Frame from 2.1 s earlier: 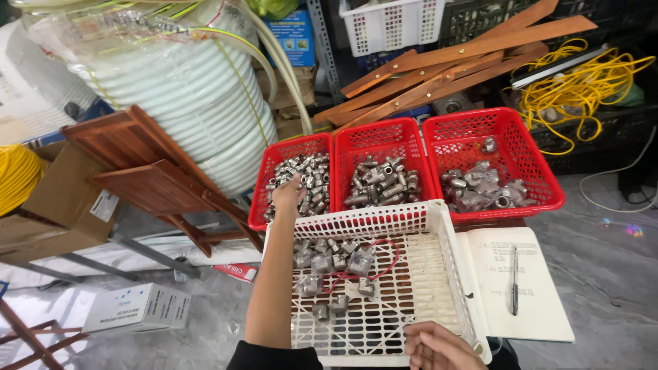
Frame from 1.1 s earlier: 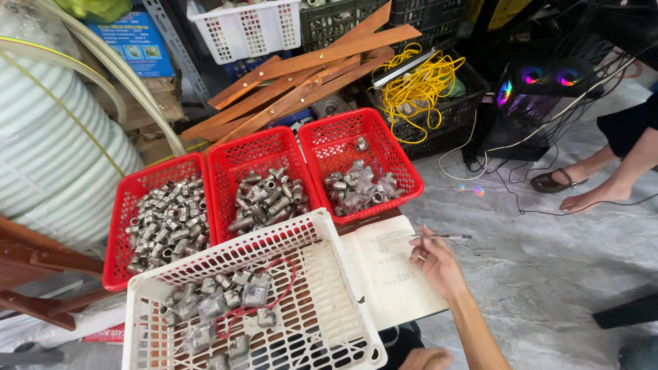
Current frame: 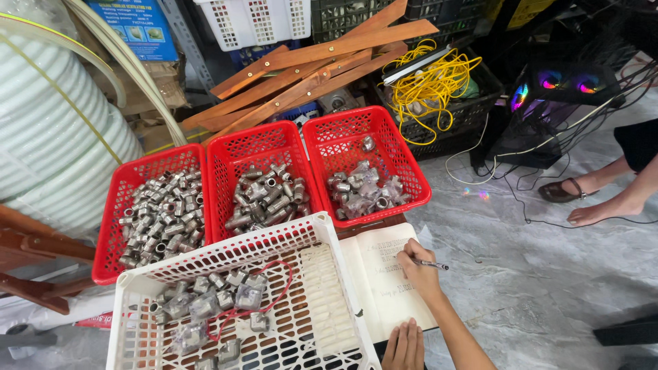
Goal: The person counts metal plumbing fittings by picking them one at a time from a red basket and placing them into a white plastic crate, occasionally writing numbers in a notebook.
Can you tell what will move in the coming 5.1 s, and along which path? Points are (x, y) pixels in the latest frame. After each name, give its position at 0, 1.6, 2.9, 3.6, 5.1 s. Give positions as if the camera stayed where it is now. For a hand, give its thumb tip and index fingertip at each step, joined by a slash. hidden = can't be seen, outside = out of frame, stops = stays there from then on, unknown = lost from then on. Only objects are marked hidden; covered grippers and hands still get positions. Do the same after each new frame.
black and silver pen: (424, 262) (400, 270) (377, 293) stops
steel elbow fitting: (259, 322) (259, 322) (277, 361) outside outside
left hand: (423, 340)/(422, 332) outside/(338, 344) outside outside/(258, 366) outside
right hand: (405, 257)/(416, 265) (418, 270)/(398, 252) (290, 337)/(269, 333) outside/(276, 366) (296, 356)/(280, 360)

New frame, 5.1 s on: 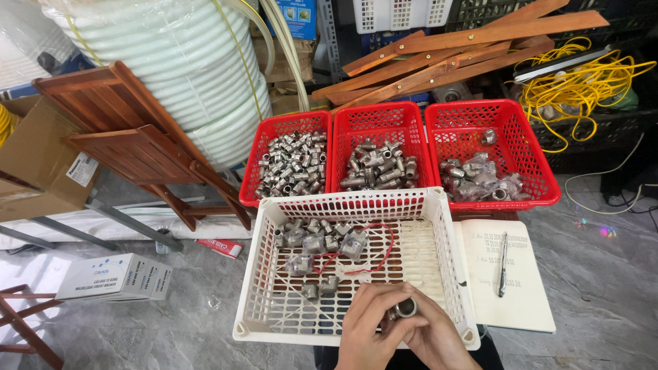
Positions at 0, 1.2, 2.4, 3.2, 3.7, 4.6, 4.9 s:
steel elbow fitting: (401, 309) (389, 299) (470, 166) hidden hidden hidden hidden
steel elbow fitting: (328, 286) (328, 286) (328, 286) (348, 269) (382, 295) stops
left hand: (425, 316)/(413, 297) (400, 312)/(391, 292) (395, 319)/(392, 305) (344, 302)/(334, 282) (385, 306)/(379, 289) (382, 305)/(380, 284) (386, 310)/(381, 283)
right hand: (407, 297)/(393, 296) (406, 319)/(397, 293) (453, 165)/(451, 158) (348, 290)/(338, 268) (394, 304)/(386, 283) (388, 316)/(388, 288) (399, 309)/(393, 289)

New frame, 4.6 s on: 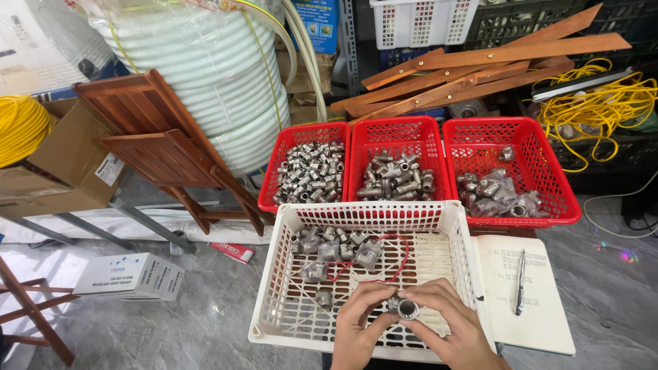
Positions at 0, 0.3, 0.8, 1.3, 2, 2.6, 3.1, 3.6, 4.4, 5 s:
steel elbow fitting: (403, 306) (403, 304) (407, 302) (398, 302) (413, 313) (411, 317) (540, 180) (526, 188) stops
steel elbow fitting: (324, 298) (324, 298) (324, 298) (324, 298) (324, 298) (324, 298) (324, 298) (324, 298) (359, 279) (400, 306)
left hand: (399, 316)/(397, 294) (402, 321)/(398, 293) (406, 320)/(398, 293) (403, 314)/(395, 294) (415, 326)/(412, 300) (404, 319)/(407, 295) (409, 330)/(413, 314) (426, 355)/(427, 340) (354, 316)/(340, 290) (406, 317)/(400, 299)
right hand: (406, 327)/(407, 298) (417, 321)/(411, 300) (426, 297)/(427, 310) (414, 307)/(412, 310) (419, 305)/(405, 309) (416, 312)/(403, 308) (537, 177)/(547, 180) (396, 207)/(393, 203) (366, 296)/(355, 277) (412, 310)/(400, 287)

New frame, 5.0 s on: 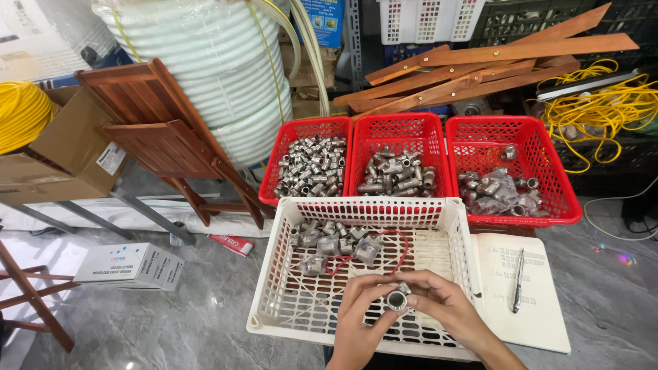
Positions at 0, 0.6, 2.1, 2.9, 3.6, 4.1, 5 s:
steel elbow fitting: (398, 298) (394, 300) (405, 302) (401, 315) (405, 303) (530, 178) hidden
left hand: (404, 308)/(398, 290) (397, 313)/(392, 290) (409, 319)/(403, 296) (399, 328)/(396, 306) (399, 307)/(399, 292) (416, 330)/(416, 315) (422, 342)/(422, 328)
right hand: (410, 302)/(399, 280) (404, 313)/(394, 286) (418, 304)/(403, 281) (419, 324)/(404, 315) (415, 312)/(405, 305) (530, 176)/(530, 172) (379, 247)/(364, 238)

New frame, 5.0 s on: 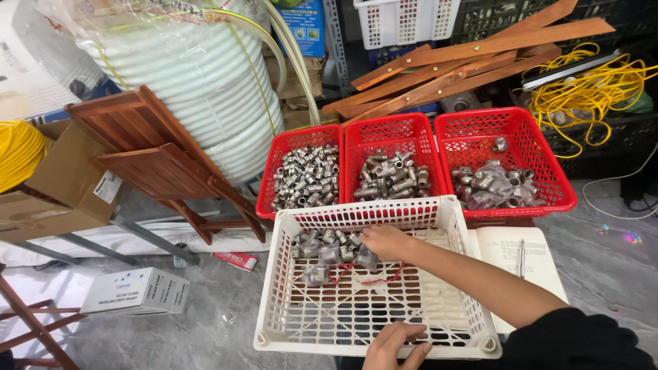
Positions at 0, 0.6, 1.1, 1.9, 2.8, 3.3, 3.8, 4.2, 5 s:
steel elbow fitting: hidden (381, 254) (413, 304) (418, 307) (412, 303) (410, 305) (414, 307) stops
left hand: (430, 346)/(428, 332) (398, 314)/(389, 293) (423, 316)/(414, 295) (417, 317)/(411, 293) (414, 316)/(404, 292) (415, 320)/(406, 295) (410, 318)/(409, 293) (415, 318)/(411, 296) (420, 316)/(414, 293)
right hand: (380, 252)/(364, 244) (392, 268)/(384, 251) (420, 312)/(415, 294) (430, 325)/(426, 290) (426, 316)/(419, 290) (424, 323)/(417, 296) (430, 318)/(426, 304) (430, 302)/(429, 309) (431, 290)/(427, 311)

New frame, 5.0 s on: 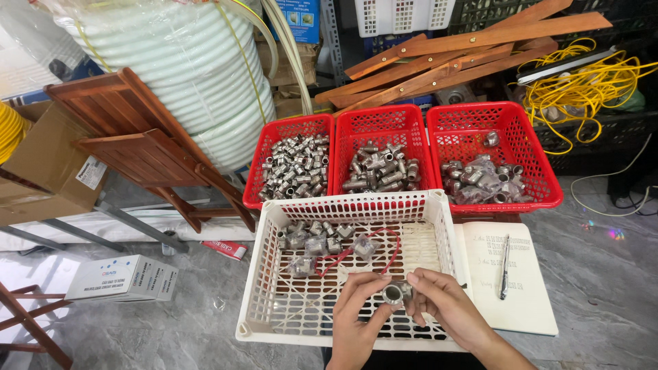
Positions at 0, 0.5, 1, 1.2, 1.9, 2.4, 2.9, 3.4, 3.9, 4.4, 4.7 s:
steel elbow fitting: (397, 293) (396, 293) (493, 168) (504, 164) hidden hidden hidden hidden hidden hidden hidden
steel elbow fitting: hidden hidden hidden hidden hidden (339, 227) (371, 296) (383, 307) (393, 310) (396, 305) (396, 303)
left hand: (398, 304)/(392, 281) (395, 309)/(388, 283) (400, 311)/(399, 293) (406, 320)/(404, 304) (404, 330)/(402, 312) (388, 319)/(386, 306) (378, 308)/(367, 282) (391, 318)/(380, 300) (393, 320)/(386, 296) stops
right hand: (411, 279)/(407, 299) (401, 313)/(397, 291) (494, 171)/(503, 170) (500, 161)/(515, 162) (356, 235)/(343, 229) (355, 235)/(338, 227) (385, 315)/(369, 289) (397, 317)/(387, 293) (403, 328)/(400, 302) (406, 316)/(407, 303) (408, 290)/(416, 306)

